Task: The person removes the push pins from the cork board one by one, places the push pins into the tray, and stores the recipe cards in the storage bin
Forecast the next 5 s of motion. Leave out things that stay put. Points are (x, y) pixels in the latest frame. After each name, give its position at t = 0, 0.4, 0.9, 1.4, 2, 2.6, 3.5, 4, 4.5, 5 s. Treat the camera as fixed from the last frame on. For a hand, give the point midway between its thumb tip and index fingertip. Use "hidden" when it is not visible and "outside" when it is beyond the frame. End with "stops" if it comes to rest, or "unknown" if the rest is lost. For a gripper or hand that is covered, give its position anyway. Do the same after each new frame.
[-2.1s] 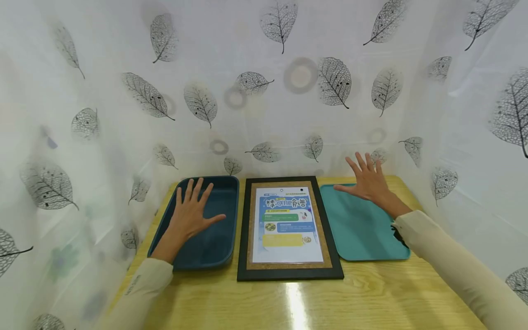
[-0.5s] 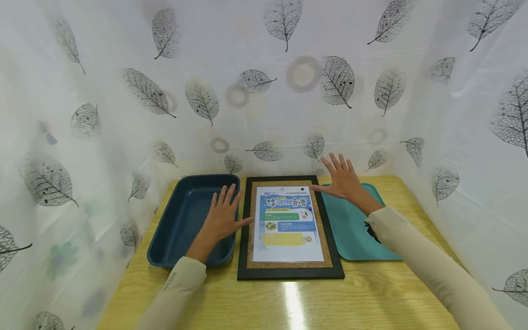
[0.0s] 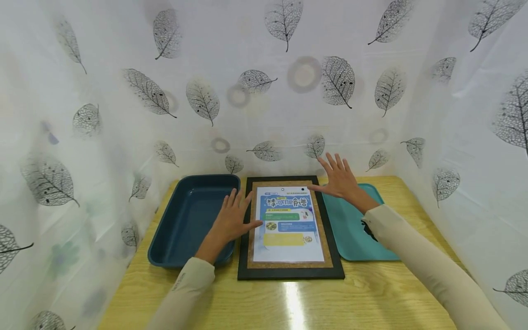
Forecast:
left hand: (256, 208) (260, 210) (267, 213) (269, 218) (271, 220) (270, 223) stops

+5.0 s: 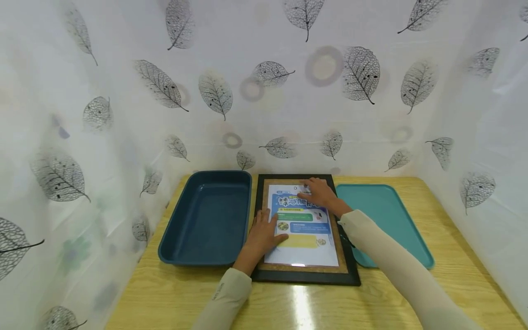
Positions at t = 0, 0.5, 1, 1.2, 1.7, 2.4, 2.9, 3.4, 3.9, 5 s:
clear push pin: (295, 188) (295, 188) (295, 188) (295, 188) (295, 188) (296, 187) (296, 188) (297, 187) (299, 187) (312, 183)
right hand: (299, 189) (298, 189) (296, 189) (296, 189) (295, 188) (296, 189) (296, 189) (296, 190) (298, 189) (312, 185)

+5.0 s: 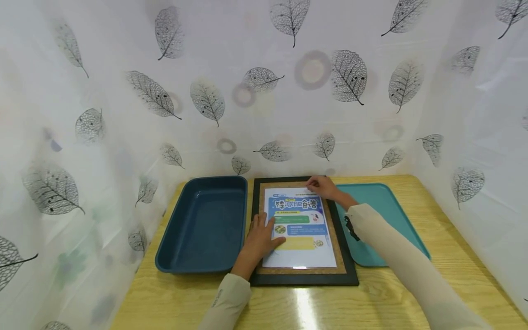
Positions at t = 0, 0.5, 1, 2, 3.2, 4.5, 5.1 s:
clear push pin: (307, 185) (312, 184) (324, 183) (337, 189) (337, 190) hidden hidden
right hand: (307, 187) (314, 185) (324, 184) (338, 190) (337, 190) (319, 189) (312, 190)

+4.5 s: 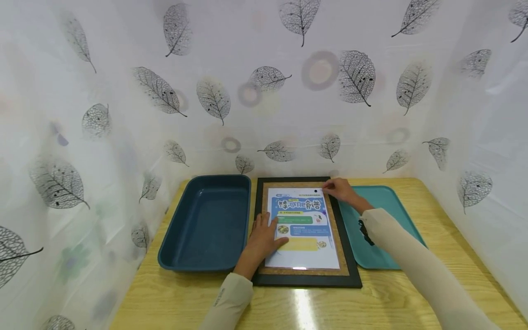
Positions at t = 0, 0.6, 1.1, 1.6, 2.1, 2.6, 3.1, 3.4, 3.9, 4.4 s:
black push pin: (316, 191) (316, 191) (315, 190) (316, 191) (316, 191) (316, 191) (319, 190) (323, 189) (330, 189) (339, 191)
right hand: (323, 190) (316, 191) (316, 192) (316, 192) (316, 193) (317, 193) (319, 191) (323, 190) (332, 189) (340, 191)

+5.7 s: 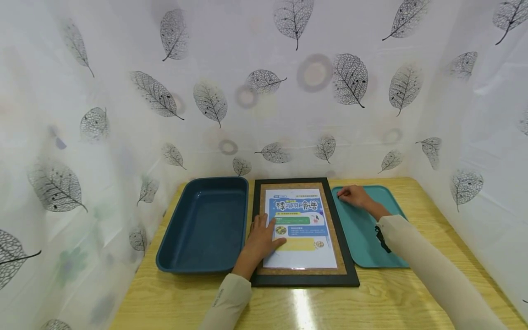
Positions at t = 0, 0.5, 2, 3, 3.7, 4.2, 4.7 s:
right hand: (339, 197) (339, 197) (330, 204) (320, 213) stops

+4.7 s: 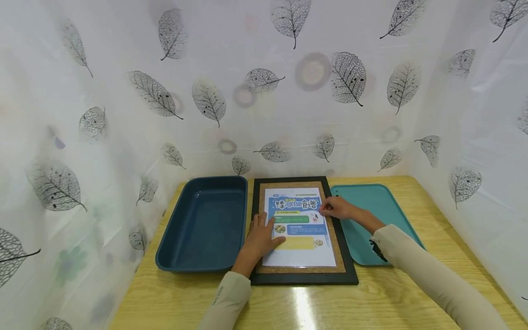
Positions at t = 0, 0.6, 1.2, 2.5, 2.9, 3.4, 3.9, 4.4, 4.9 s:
translucent pinkish push pin: (321, 210) (320, 210) (321, 209) (321, 209) (326, 206) (339, 200) stops
right hand: (321, 213) (321, 213) (321, 213) (323, 212) (328, 206) (339, 203) stops

